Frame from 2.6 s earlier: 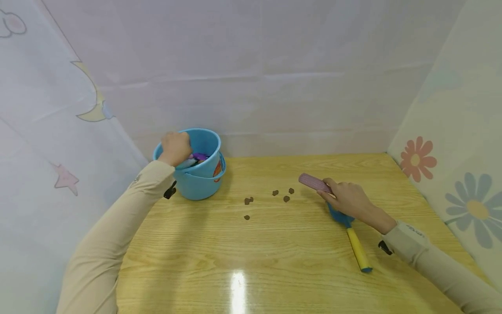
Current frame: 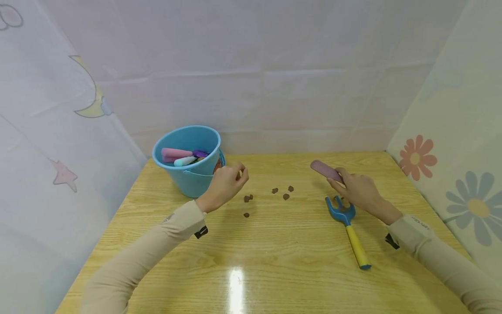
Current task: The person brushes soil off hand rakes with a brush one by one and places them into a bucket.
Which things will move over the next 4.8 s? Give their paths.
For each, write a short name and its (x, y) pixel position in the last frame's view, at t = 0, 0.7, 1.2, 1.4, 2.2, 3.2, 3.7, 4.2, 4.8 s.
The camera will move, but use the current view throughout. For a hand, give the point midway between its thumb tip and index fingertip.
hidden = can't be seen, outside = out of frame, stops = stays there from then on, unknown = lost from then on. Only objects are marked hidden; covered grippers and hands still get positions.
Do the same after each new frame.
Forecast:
left hand: (251, 173) (269, 188) (275, 201) (276, 206) (311, 223) (344, 234) (353, 237) stops

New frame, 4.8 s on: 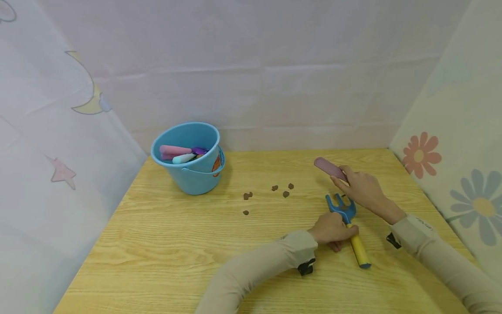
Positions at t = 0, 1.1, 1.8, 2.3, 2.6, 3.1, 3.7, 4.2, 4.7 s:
blue hand rake with yellow handle: (351, 230) (339, 226) (320, 221) (305, 215) (292, 210) (274, 206) (266, 205) (266, 204) (260, 200)
mauve cleaning brush: (341, 174) (343, 177) (337, 179) (329, 179) (321, 181) (305, 185) (297, 190) (303, 187) (307, 188)
left hand: (357, 238) (349, 234) (328, 225) (312, 217) (299, 212) (280, 207) (273, 206) (272, 206) (268, 202)
right hand: (343, 176) (345, 179) (339, 180) (331, 181) (323, 183) (306, 187) (298, 192) (303, 189) (307, 189)

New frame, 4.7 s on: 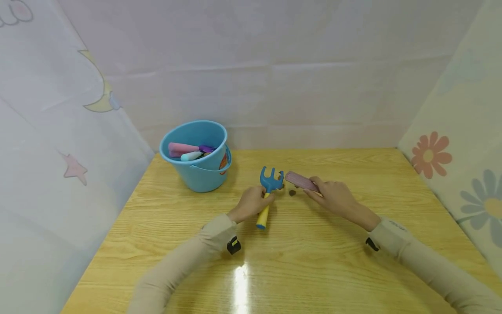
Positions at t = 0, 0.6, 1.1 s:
blue hand rake with yellow handle: (267, 198) (260, 183) (246, 173)
left hand: (275, 201) (269, 186) (254, 174)
right hand: (314, 188) (319, 190) (323, 193)

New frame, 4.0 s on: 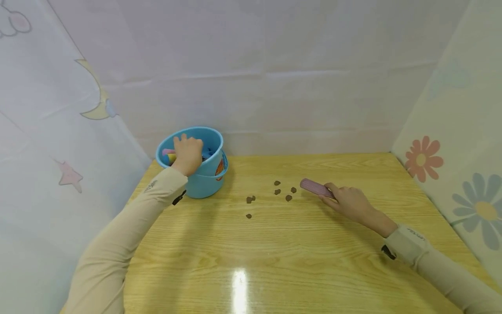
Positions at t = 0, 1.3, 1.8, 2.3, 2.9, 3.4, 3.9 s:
mauve cleaning brush: (327, 193) (327, 193) (328, 194) (328, 193) (333, 196) (334, 200) (333, 210)
left hand: (202, 152) (205, 149) (208, 150) (214, 155) (220, 169) (227, 180) (233, 189)
right hand: (329, 194) (328, 193) (330, 193) (328, 190) (333, 192) (337, 198) (334, 205)

